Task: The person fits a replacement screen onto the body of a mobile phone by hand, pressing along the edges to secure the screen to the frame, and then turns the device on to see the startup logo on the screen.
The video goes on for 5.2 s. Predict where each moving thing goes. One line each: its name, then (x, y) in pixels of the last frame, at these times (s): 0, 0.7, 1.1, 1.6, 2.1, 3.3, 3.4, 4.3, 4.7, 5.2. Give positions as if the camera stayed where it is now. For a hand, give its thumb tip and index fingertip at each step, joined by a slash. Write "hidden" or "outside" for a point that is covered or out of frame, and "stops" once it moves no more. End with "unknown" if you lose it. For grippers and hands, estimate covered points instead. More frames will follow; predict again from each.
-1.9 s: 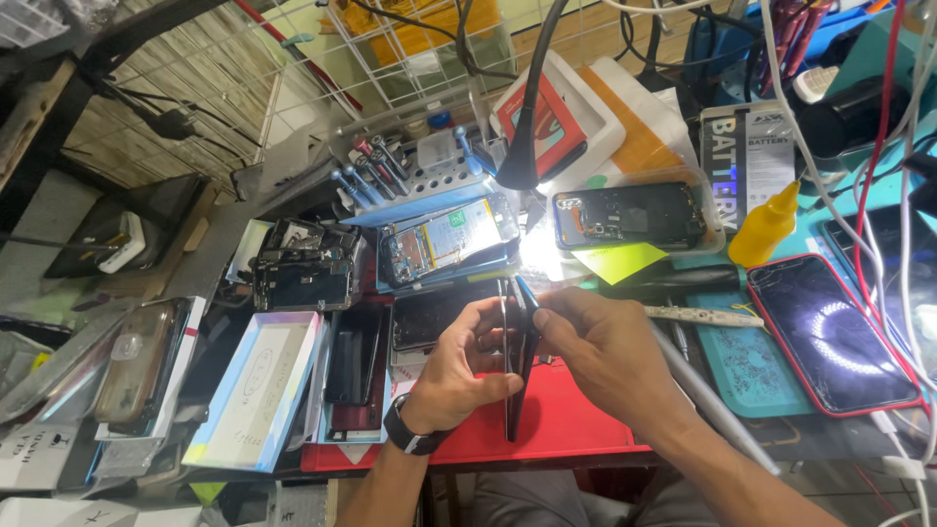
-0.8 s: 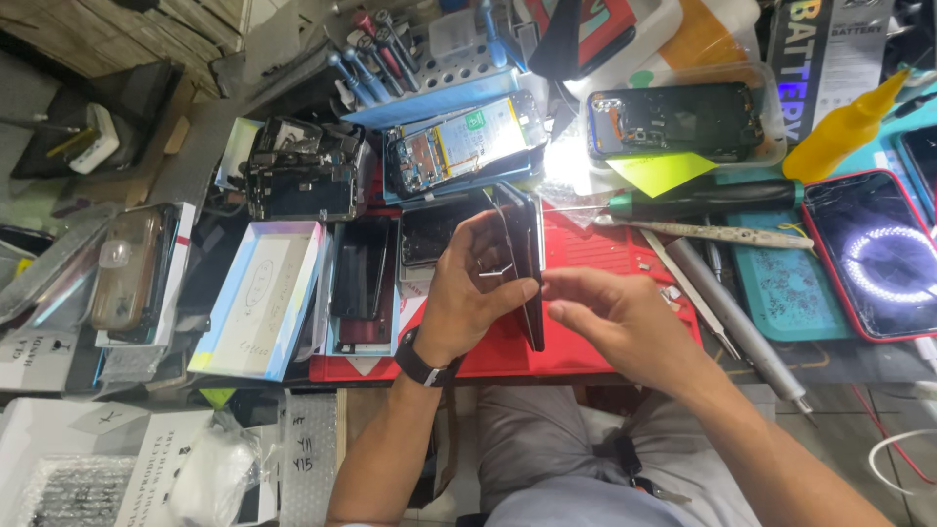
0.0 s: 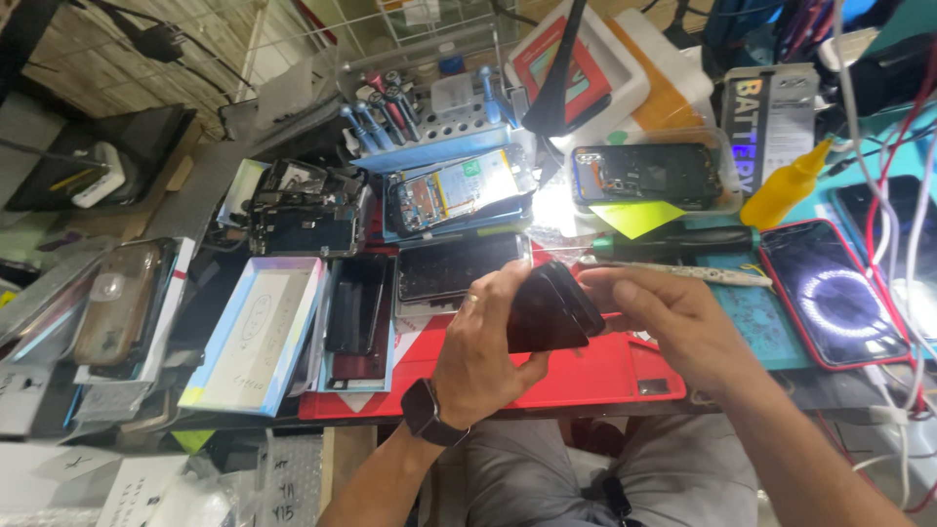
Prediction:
black phone with replacement screen: (545, 309) (552, 327) (553, 329) (554, 322) (544, 305) (542, 303) (543, 305) (549, 290) (552, 294) (534, 294)
left hand: (544, 347)/(523, 264) (549, 340)/(568, 290) (550, 343)/(574, 293) (549, 340)/(564, 285) (541, 334)/(530, 262) (542, 337)/(529, 263) (542, 335)/(533, 265) (578, 332)/(522, 244) (589, 320)/(538, 247) (561, 310)/(473, 225)
right hand: (623, 293)/(590, 280) (611, 317)/(585, 309) (614, 322)/(597, 311) (618, 328)/(603, 311) (606, 319)/(593, 299) (596, 314)/(586, 286) (604, 313)/(590, 285) (585, 304)/(573, 274) (584, 288)/(585, 267) (567, 348)/(555, 305)

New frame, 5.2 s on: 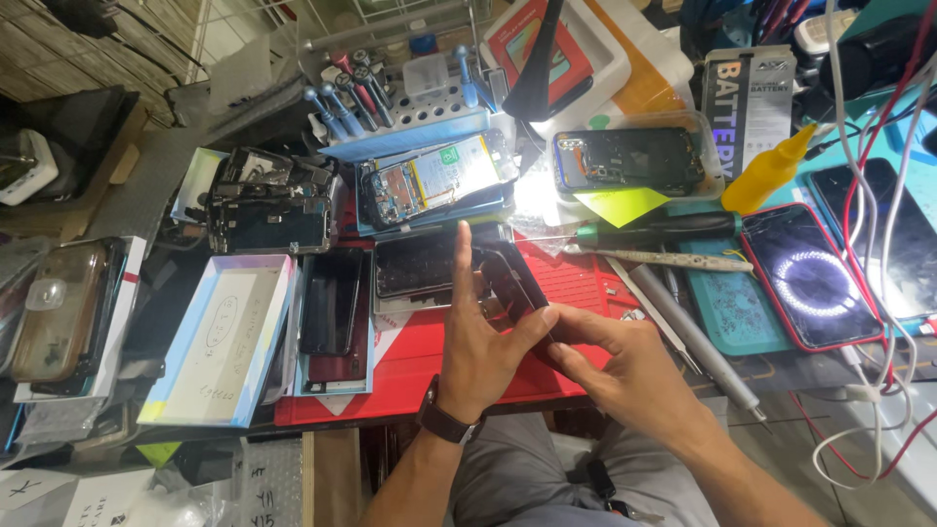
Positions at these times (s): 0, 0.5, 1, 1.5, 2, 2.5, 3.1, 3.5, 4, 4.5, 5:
black phone with replacement screen: (521, 297) (527, 317) (528, 319) (516, 322) (490, 325) (506, 314) (512, 306) (517, 307) (516, 302) (528, 314) (522, 314)
left hand: (550, 313)/(456, 225) (531, 289)/(481, 238) (541, 306)/(494, 235) (518, 317)/(471, 234) (481, 324)/(453, 241) (506, 296)/(468, 244) (515, 288)/(473, 242) (520, 292)/(481, 247) (529, 289)/(478, 244) (535, 292)/(483, 241) (543, 296)/(484, 244)
right hand: (557, 351)/(543, 307) (555, 360)/(537, 318) (557, 358)/(545, 322) (542, 364)/(532, 326) (512, 365)/(501, 305) (537, 347)/(531, 323) (543, 342)/(541, 320) (537, 323)/(535, 296) (536, 308)/(538, 301) (536, 290)/(524, 270) (524, 287)/(538, 283)

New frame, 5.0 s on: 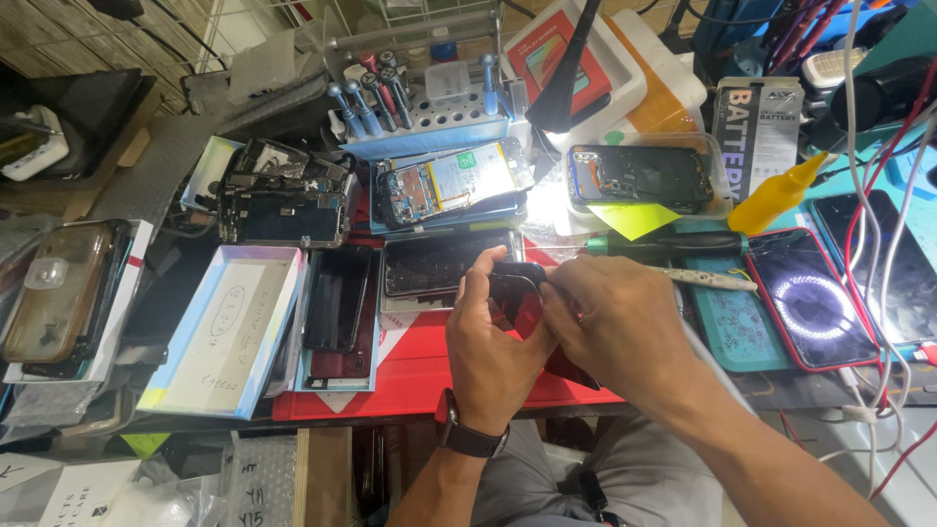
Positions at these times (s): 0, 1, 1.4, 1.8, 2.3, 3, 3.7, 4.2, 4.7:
black phone with replacement screen: (540, 316) (541, 322) (540, 322) (541, 321) (539, 318) (536, 316) (543, 323) (594, 335) (582, 335)
left hand: (561, 300)/(506, 245) (541, 296)/(496, 255) (544, 296)/(499, 254) (534, 292)/(497, 253) (532, 289)/(496, 252) (541, 289)/(500, 252) (557, 302)/(505, 245) (591, 384)/(621, 253) (597, 406)/(621, 268)
right hand: (543, 290)/(557, 286) (586, 366)/(584, 347) (582, 365)/(586, 352) (596, 377)/(586, 349) (596, 381)/(592, 363) (568, 340)/(559, 308) (563, 331)/(557, 316) (632, 315)/(579, 292) (649, 314)/(606, 295)

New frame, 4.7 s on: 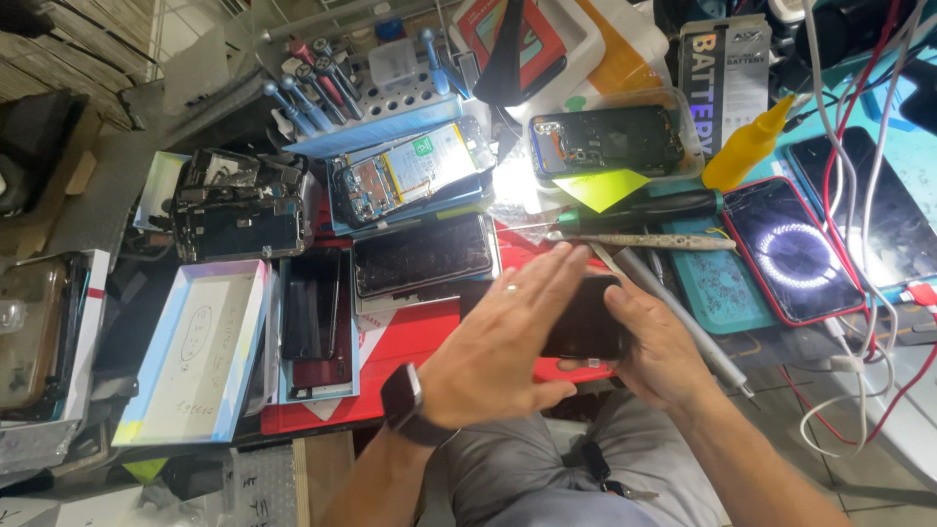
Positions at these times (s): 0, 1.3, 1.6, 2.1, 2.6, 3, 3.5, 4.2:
black phone with replacement screen: (553, 316) (503, 308) (509, 306) (533, 307) (552, 315) (557, 311) (560, 310) (552, 307)
left hand: (568, 390)/(572, 249) (482, 303)/(430, 252) (505, 310)/(436, 247) (546, 323)/(467, 239) (581, 339)/(495, 244) (583, 342)/(496, 247) (591, 340)/(500, 255) (581, 332)/(487, 249)
right hand: (617, 289)/(576, 272) (570, 362)/(540, 313) (569, 355)/(543, 310) (574, 343)/(551, 289) (565, 303)/(545, 262) (572, 302)/(554, 273) (576, 309)/(577, 288) (570, 314)/(568, 277)

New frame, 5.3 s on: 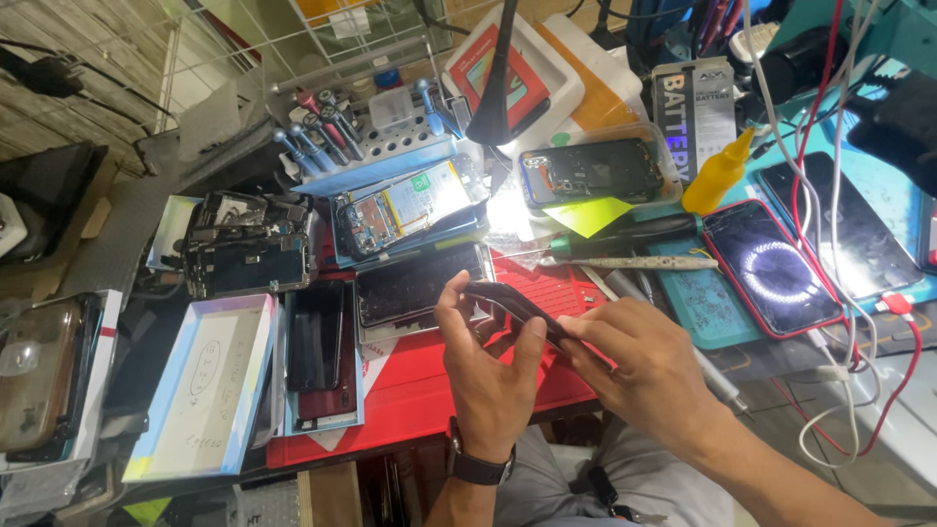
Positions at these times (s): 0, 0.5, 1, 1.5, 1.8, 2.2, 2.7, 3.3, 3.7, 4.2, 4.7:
black phone with replacement screen: (524, 316) (531, 319) (528, 322) (527, 323) (525, 320) (519, 317) (518, 318) (524, 328) (558, 329) (538, 327) (531, 335)
left hand: (539, 321)/(468, 272) (545, 314)/(481, 265) (520, 304)/(468, 267) (514, 303)/(469, 268) (510, 302)/(465, 268) (492, 294)/(454, 265) (483, 293)/(455, 267) (474, 307)/(462, 286) (505, 361)/(468, 317) (558, 376)/(524, 290) (546, 338)/(525, 298)
right hand: (565, 348)/(566, 323) (564, 350)/(566, 328) (580, 355)/(577, 333) (581, 362)/(579, 335) (596, 368)/(592, 343) (598, 374)/(593, 339) (594, 362)/(596, 345) (580, 371)/(562, 327) (624, 305)/(591, 294) (603, 255)/(545, 277) (560, 319)/(539, 292)

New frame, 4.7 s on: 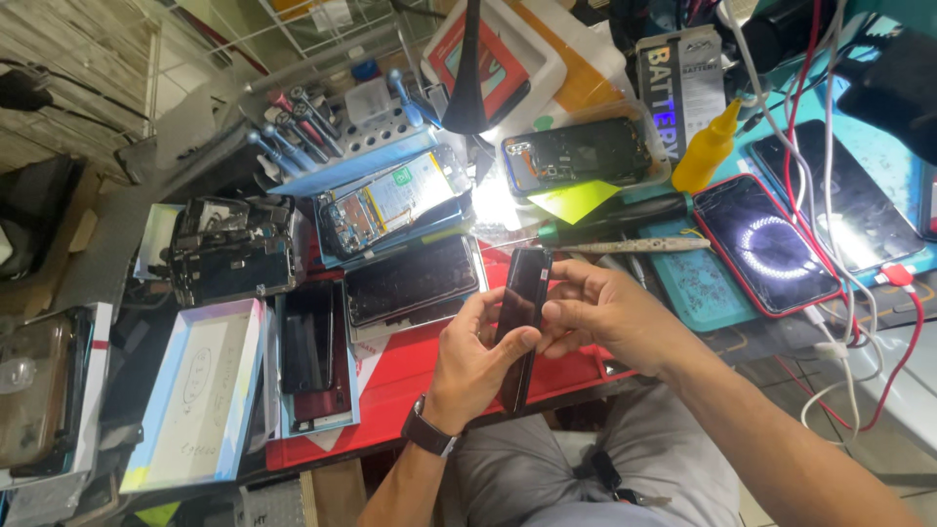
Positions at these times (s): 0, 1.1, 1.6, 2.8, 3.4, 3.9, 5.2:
black phone with replacement screen: (521, 325) (524, 321) (520, 327) (556, 355) (548, 354) (543, 325) (531, 330)
left hand: (535, 328)/(515, 286) (517, 311)/(518, 307) (526, 330)/(509, 316) (530, 410)/(486, 304) (536, 392)/(521, 310) (541, 364)/(513, 286) (543, 354)/(496, 294)
right hand: (549, 308)/(529, 280) (533, 291)/(515, 292) (542, 293)/(520, 289) (541, 306)/(509, 303) (520, 306)/(489, 306) (542, 257)/(519, 287) (595, 349)/(561, 302)

